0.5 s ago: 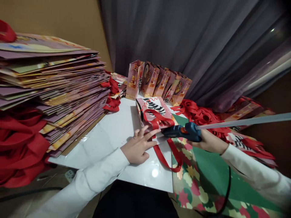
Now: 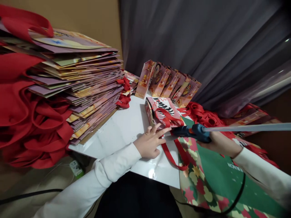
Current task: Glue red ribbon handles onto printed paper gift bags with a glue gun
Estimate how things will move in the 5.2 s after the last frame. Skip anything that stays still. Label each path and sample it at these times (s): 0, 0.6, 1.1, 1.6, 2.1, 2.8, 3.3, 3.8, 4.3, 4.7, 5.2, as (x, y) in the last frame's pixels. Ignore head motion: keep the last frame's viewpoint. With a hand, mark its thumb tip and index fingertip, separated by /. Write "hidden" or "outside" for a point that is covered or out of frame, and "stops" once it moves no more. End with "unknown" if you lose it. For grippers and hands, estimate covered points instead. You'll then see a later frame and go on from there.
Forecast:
blue hot glue gun: (193, 133) (186, 135) (192, 134) (216, 141) (196, 139) (188, 134) (192, 135) (212, 140) (199, 138) (226, 146) (222, 151)
left hand: (155, 150)/(164, 144) (158, 151)/(169, 139) (157, 151)/(167, 142) (155, 149)/(164, 142) (155, 148)/(164, 142) (157, 150)/(166, 142) (156, 149)/(165, 143) (155, 149)/(164, 143) (155, 148)/(165, 142) (160, 140)/(163, 139) (163, 135)/(159, 136)
right hand: (199, 140)/(198, 137) (196, 142)/(197, 144) (197, 144)/(199, 145) (208, 152)/(208, 149) (198, 147)/(202, 149) (195, 142)/(194, 142) (196, 145)/(196, 142) (205, 152)/(202, 142) (201, 150)/(198, 143) (221, 152)/(217, 154) (215, 152)/(214, 159)

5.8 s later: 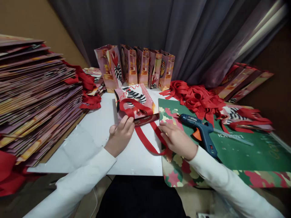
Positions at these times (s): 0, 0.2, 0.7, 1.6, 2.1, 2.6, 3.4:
pink zebra-print gift bag with red handles: (136, 103) (138, 105) (138, 104) (139, 105) (140, 106) (143, 108) (143, 108)
left hand: (130, 127)/(133, 125) (129, 126)/(131, 126) (129, 127)/(133, 124) (129, 129)/(137, 126) (134, 133)/(141, 129) (141, 147)/(153, 138) (153, 150)/(161, 145)
right hand: (164, 132)/(159, 128) (156, 132)/(152, 126) (159, 133)/(152, 125) (158, 124)/(155, 123) (163, 125)/(157, 117) (165, 142)/(161, 138) (167, 153)/(166, 151)

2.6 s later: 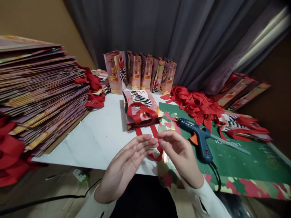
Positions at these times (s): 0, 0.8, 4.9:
left hand: (138, 143)/(149, 136) (149, 147)/(157, 143) unknown
right hand: (161, 141)/(158, 137) (161, 151)/(160, 149) (144, 123)/(144, 122)

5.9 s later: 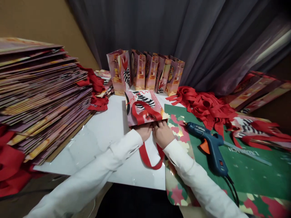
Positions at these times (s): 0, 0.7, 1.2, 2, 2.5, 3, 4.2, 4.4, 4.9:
pink zebra-print gift bag with red handles: (145, 108) (145, 109) (145, 109) (141, 110) (142, 106) (147, 105) (149, 123) (149, 121) (145, 122)
left hand: (155, 132)/(154, 124) (148, 136)/(149, 123) (144, 132)/(143, 126) (125, 133)/(132, 124) (127, 120)/(133, 119) (141, 120)/(146, 117) (137, 146)/(140, 142) (123, 140)/(134, 138) (119, 140)/(133, 137)
right hand: (153, 128)/(153, 125) (151, 129)/(152, 123) (153, 128)/(154, 130) (158, 132)/(152, 124) (160, 115)/(155, 115) (156, 118)/(150, 114) (163, 143)/(160, 142) (170, 137)/(166, 137) (180, 137)/(168, 134)

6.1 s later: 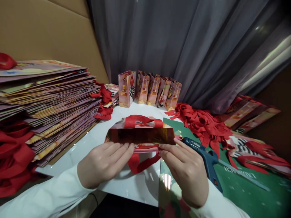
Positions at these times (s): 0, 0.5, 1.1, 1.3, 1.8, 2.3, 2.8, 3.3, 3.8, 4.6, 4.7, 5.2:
pink zebra-print gift bag with red handles: (140, 132) (139, 134) (139, 135) (140, 135) (139, 136) (138, 135) (136, 136) (136, 136) (138, 136) (139, 137) stops
left hand: (121, 153)/(135, 148) (122, 159)/(134, 153) (120, 160)/(133, 154) (121, 160)/(135, 153) (124, 163)/(135, 154) (122, 164)/(136, 156) (114, 162)/(136, 154) (113, 162)/(135, 153) (117, 163)/(138, 151) (118, 165)/(140, 151) (119, 166)/(142, 151) (131, 163)/(138, 154)
right hand: (165, 153)/(158, 155) (158, 155)/(159, 160) (198, 151)/(199, 164) (190, 155)/(185, 146) (160, 159)/(157, 157) (158, 164)/(156, 165) (169, 157)/(165, 160) (184, 151)/(180, 145) (161, 155)/(159, 160) (160, 153)/(162, 163) (160, 153)/(158, 161) (160, 158)/(163, 166)

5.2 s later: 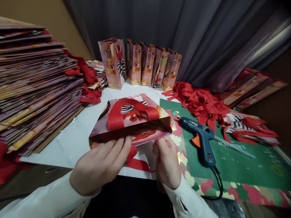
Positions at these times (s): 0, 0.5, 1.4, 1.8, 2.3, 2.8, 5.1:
left hand: (121, 148)/(130, 137) (121, 149)/(129, 139) (121, 153)/(131, 140) (121, 154)/(130, 143) (122, 155)/(130, 144) (121, 157)/(130, 144) unknown

